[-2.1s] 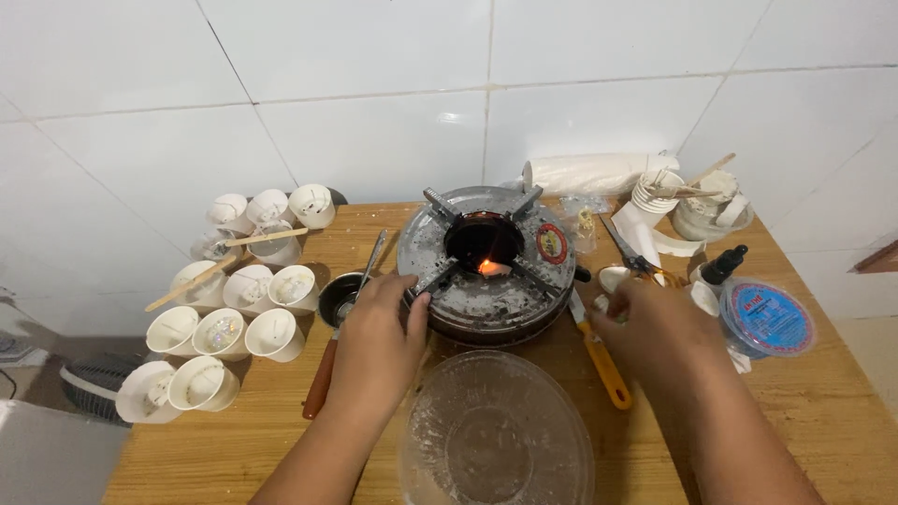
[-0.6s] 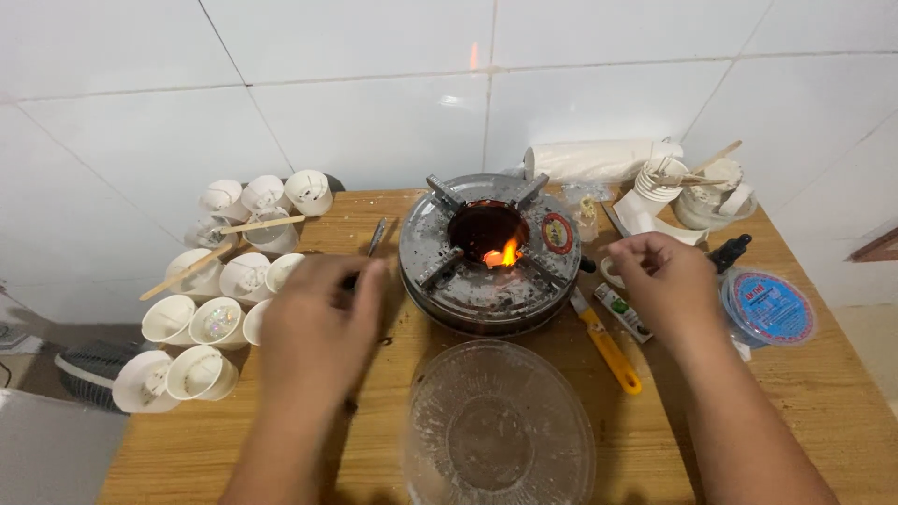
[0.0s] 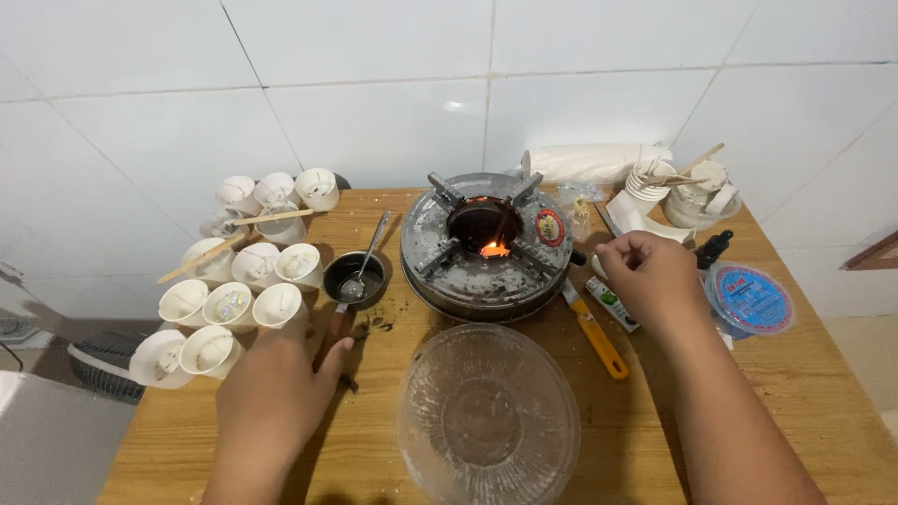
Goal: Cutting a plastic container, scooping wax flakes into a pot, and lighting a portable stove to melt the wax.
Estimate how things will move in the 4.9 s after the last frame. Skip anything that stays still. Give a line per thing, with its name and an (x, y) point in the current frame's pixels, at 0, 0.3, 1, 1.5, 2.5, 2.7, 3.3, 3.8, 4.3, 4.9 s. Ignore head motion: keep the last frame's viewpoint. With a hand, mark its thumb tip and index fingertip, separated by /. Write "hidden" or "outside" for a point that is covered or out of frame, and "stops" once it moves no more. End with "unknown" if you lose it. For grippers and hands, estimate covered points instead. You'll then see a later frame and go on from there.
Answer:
small black pot with wooden handle: (354, 283) (352, 285) (373, 203) (466, 204) (481, 223) stops
metal spoon: (366, 258) (366, 258) (400, 168) (499, 177) (519, 208) (519, 208) (512, 218) (492, 208) (500, 225) (497, 224)
left hand: (344, 343)/(309, 323) (346, 350)/(326, 359) (345, 272)/(328, 278) (421, 253)/(410, 245) (439, 271)/(415, 264) (438, 271)/(415, 264) (439, 274)/(419, 267) (440, 271)/(426, 262) stops
right hand: (603, 251)/(606, 271) (605, 250)/(608, 270) (611, 252)/(608, 261) (612, 252)/(609, 258) (620, 227)/(616, 224) (600, 185)/(618, 167) (547, 207)/(546, 196) (505, 186)/(498, 190) (506, 214)/(495, 210) (507, 215)/(519, 213)

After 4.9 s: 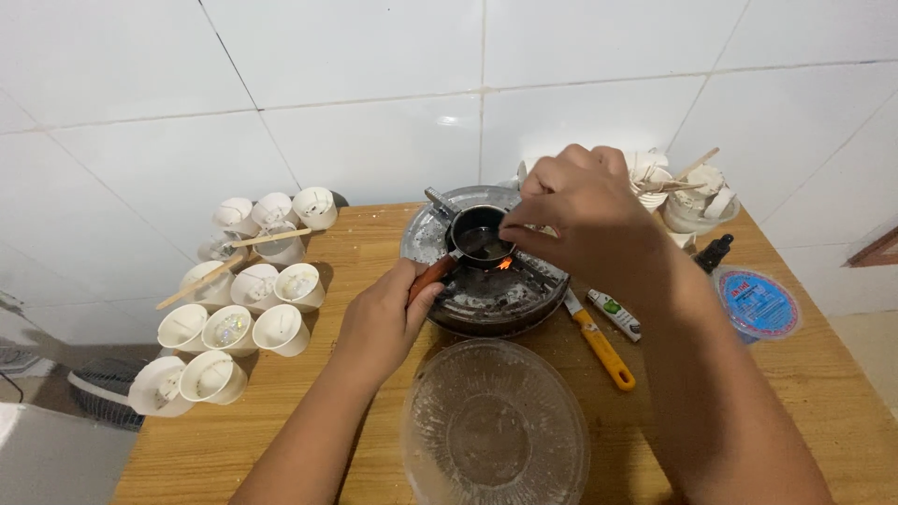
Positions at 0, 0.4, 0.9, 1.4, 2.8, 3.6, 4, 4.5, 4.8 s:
metal spoon: (495, 238) (504, 228) (499, 229) (497, 228) (519, 233) (510, 221) (507, 250) stops
left hand: (439, 288)/(425, 280) (432, 286)/(428, 272) (431, 284)/(426, 278) (432, 286)/(428, 276) (428, 284)/(418, 266) (427, 281)/(417, 265) (424, 279)/(412, 264) stops
right hand: (505, 230)/(517, 227) (535, 220)/(546, 229) (510, 220)/(529, 217) (509, 210)/(535, 214) (541, 234)/(554, 234) (526, 223)/(552, 223) (609, 269)/(609, 255) (581, 277)/(580, 269) (584, 273)/(581, 260)

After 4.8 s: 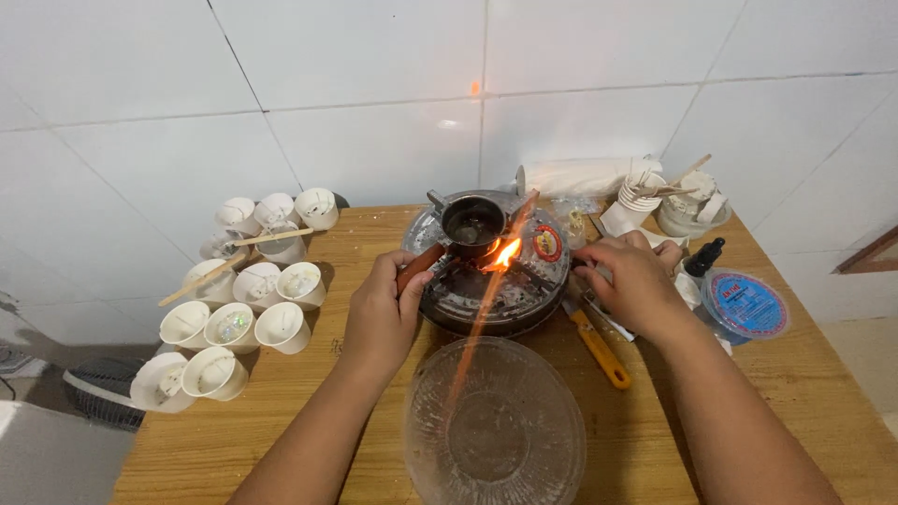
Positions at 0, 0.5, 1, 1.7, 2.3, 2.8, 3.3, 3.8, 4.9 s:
metal spoon: (507, 237) (507, 237) (507, 237) (507, 237) (507, 237) (507, 237) (501, 249) (492, 212) (502, 214)
right hand: (581, 274)/(578, 261) (580, 263)/(578, 254) (581, 261)/(576, 252) (584, 262)/(583, 251) (583, 262)/(581, 247) (581, 281)/(577, 213) (542, 257)/(545, 257) (499, 208)/(502, 212) (526, 215)/(529, 215)

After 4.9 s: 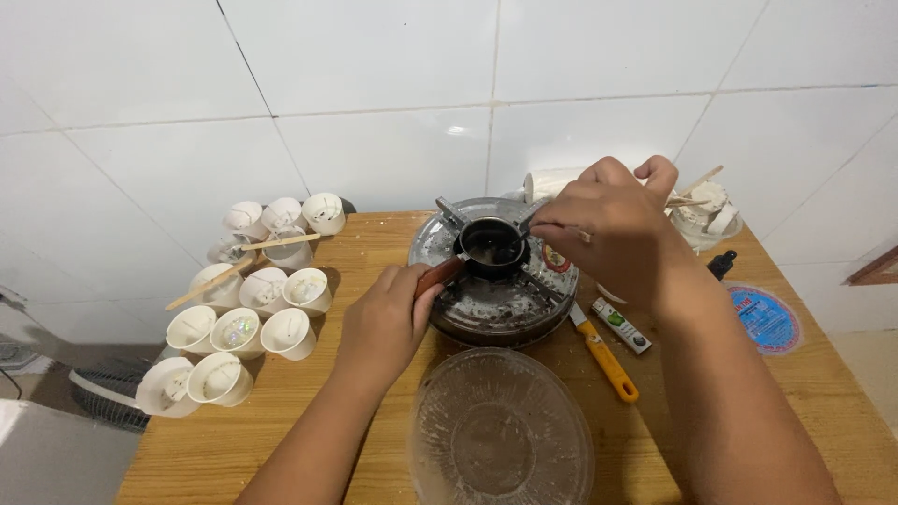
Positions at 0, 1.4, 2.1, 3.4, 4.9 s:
right hand: (535, 228)/(538, 227) (531, 220)/(537, 232) (549, 222)/(556, 221) (560, 211)/(569, 232) (541, 234)/(538, 235)

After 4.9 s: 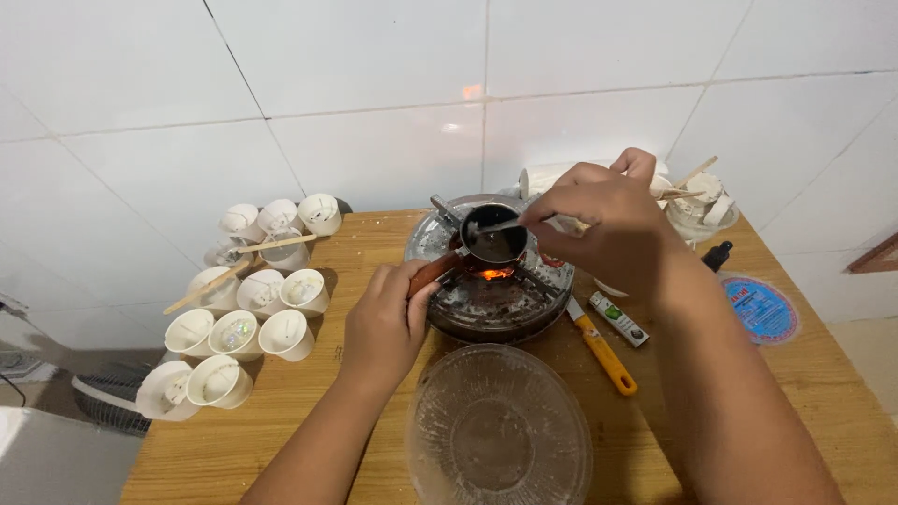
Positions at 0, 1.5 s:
metal spoon: (500, 226) (521, 231)
right hand: (534, 230)/(531, 230) (558, 216)/(562, 237)

